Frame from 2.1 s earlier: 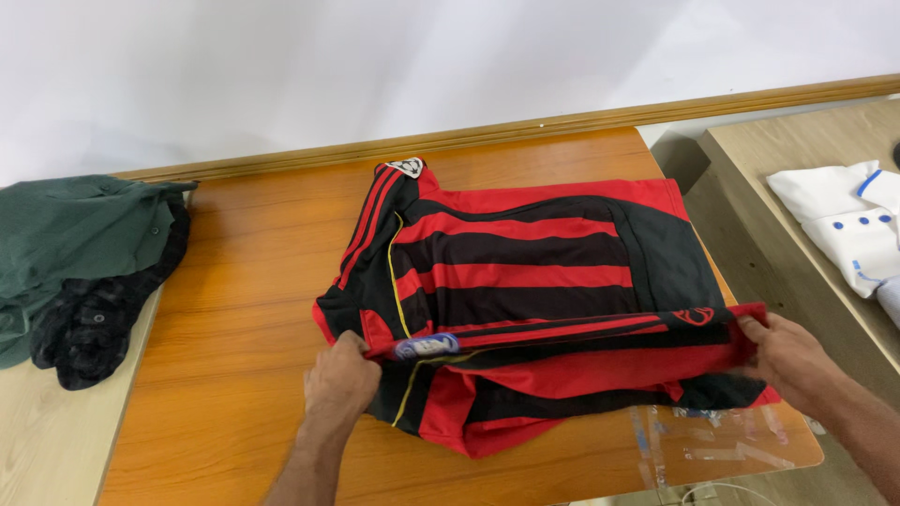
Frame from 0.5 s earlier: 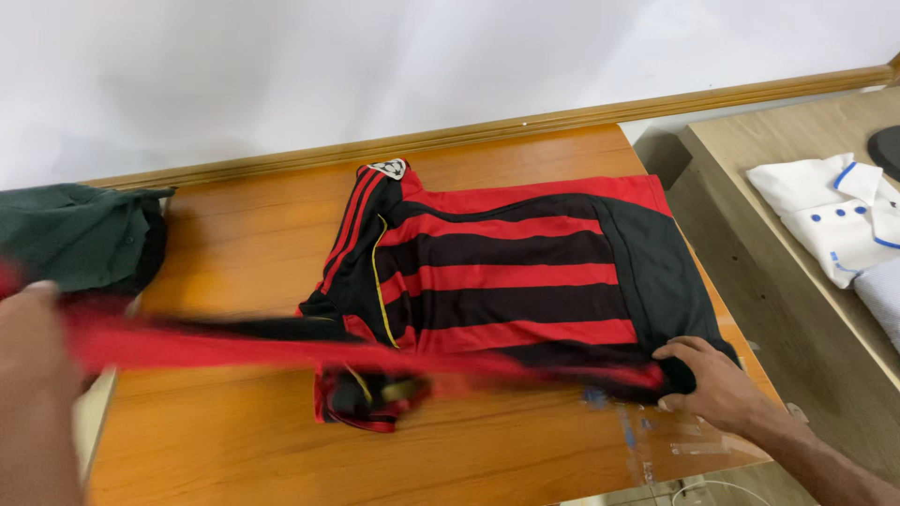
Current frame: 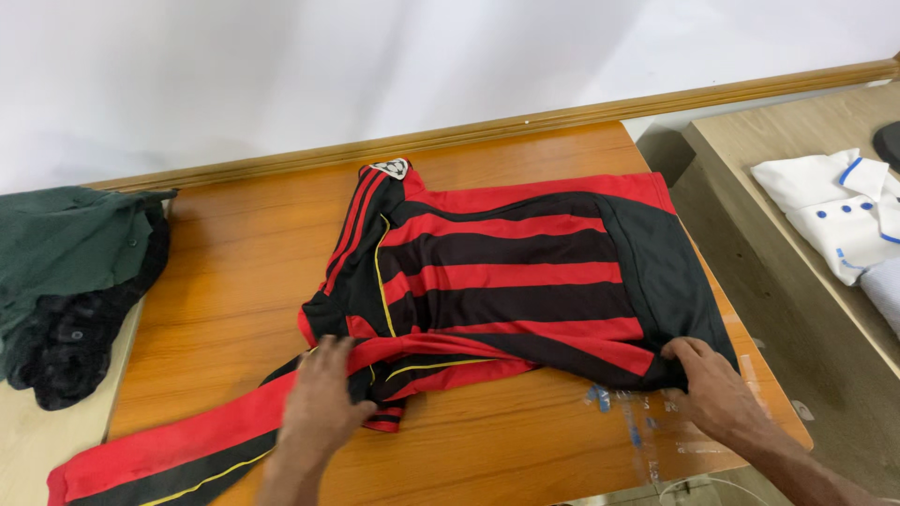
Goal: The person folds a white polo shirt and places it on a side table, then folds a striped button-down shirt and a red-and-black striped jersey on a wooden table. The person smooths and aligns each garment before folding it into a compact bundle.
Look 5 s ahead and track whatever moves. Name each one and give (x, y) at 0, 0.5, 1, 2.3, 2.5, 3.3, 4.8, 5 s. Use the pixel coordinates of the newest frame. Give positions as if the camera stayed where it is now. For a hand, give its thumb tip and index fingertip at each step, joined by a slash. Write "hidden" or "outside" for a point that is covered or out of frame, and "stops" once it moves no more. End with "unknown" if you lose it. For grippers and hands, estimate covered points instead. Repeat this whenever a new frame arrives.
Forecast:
red-and-black striped jersey: (513, 288) (513, 291) (510, 324) (514, 308) (515, 310) (514, 319) (511, 331) (514, 330)
left hand: (364, 409)/(340, 340) (378, 416)/(371, 377) (326, 467)/(345, 417) (325, 408)/(327, 405) (295, 406)/(289, 393) (294, 406)/(298, 411) (239, 378)/(226, 366) (252, 355)/(244, 349)
right hand: (670, 398)/(667, 353) (698, 361)/(695, 342) (762, 373)/(738, 365) (715, 361)/(714, 365) (723, 370)/(729, 370) (739, 373)/(745, 375) (617, 396)/(607, 362) (616, 394)/(607, 360)

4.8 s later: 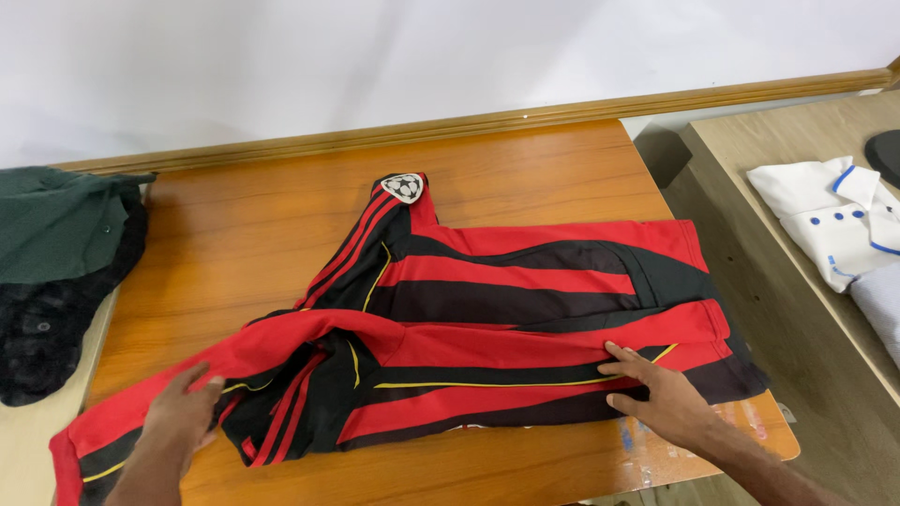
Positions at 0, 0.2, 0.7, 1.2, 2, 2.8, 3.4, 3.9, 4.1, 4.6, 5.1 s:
left hand: (217, 379)/(203, 366) (232, 356)/(224, 348) (184, 334)/(181, 345) (430, 315)/(432, 283) (391, 369)/(392, 338) (383, 367)/(386, 354) (375, 340)/(386, 326) (398, 410)/(386, 406) (384, 400)/(374, 363) (368, 403)/(345, 378) (363, 385)/(349, 376)
right hand: (611, 403)/(602, 367) (610, 400)/(602, 365) (613, 400)/(604, 367) (606, 327)/(595, 325) (626, 334)/(652, 311) (661, 351)/(660, 333) (713, 283)/(679, 293) (678, 342)/(682, 327) (684, 333)/(678, 325) (682, 333)/(678, 328) (689, 325)/(690, 317)

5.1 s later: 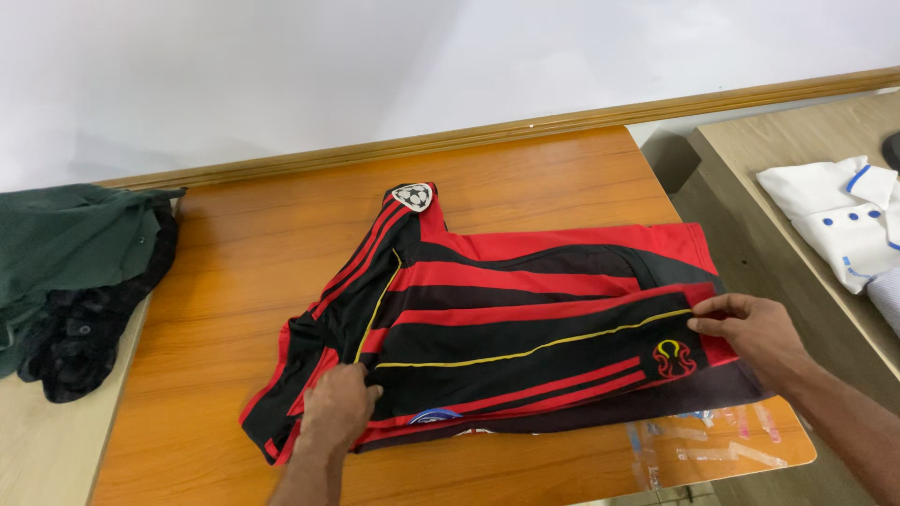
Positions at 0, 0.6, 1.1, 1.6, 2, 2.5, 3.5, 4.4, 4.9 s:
red-and-black striped jersey: (516, 339) (513, 338) (521, 341) (520, 338) (520, 338) (521, 342) (500, 343) (493, 333) (482, 326)
left hand: (377, 386)/(363, 377) (362, 404)/(356, 374) (453, 440)/(452, 385) (414, 442)/(395, 375) (421, 475)/(407, 396) (414, 464)/(376, 391) (409, 412)/(346, 388) (402, 230)/(390, 223) (415, 234)/(407, 231)
right hand: (698, 325)/(699, 317) (705, 357)/(707, 316) (632, 398)/(636, 327) (658, 383)/(682, 316) (658, 399)/(660, 340) (655, 396)/(685, 325) (640, 384)/(645, 329) (595, 344)/(595, 288) (565, 313)/(578, 261)

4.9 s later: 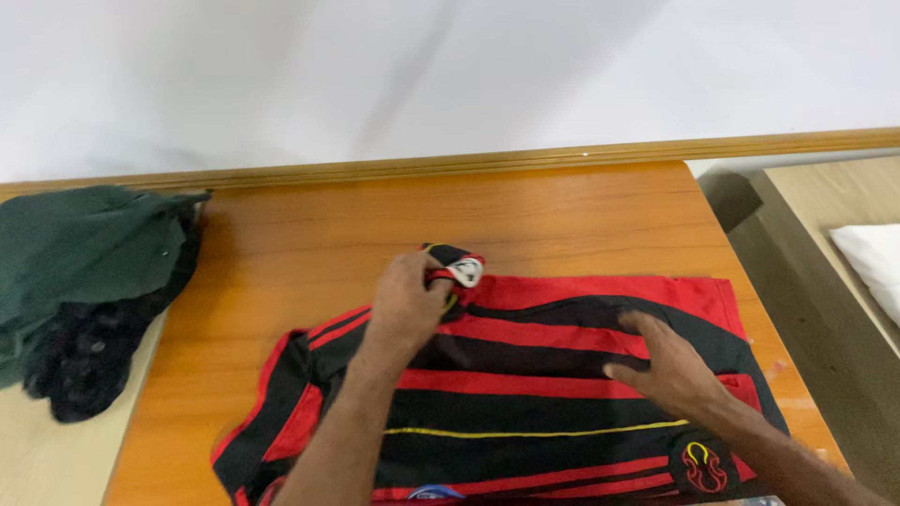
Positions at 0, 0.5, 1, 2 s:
red-and-black striped jersey: (513, 387) (521, 428) (520, 420) (515, 412)
left hand: (446, 275)/(436, 270) (481, 396)/(475, 369) (470, 377)/(454, 358) (413, 355)/(419, 369)
right hand: (604, 373)/(622, 314) (518, 377)/(516, 341) (593, 406)/(595, 374) (621, 467)/(616, 393)

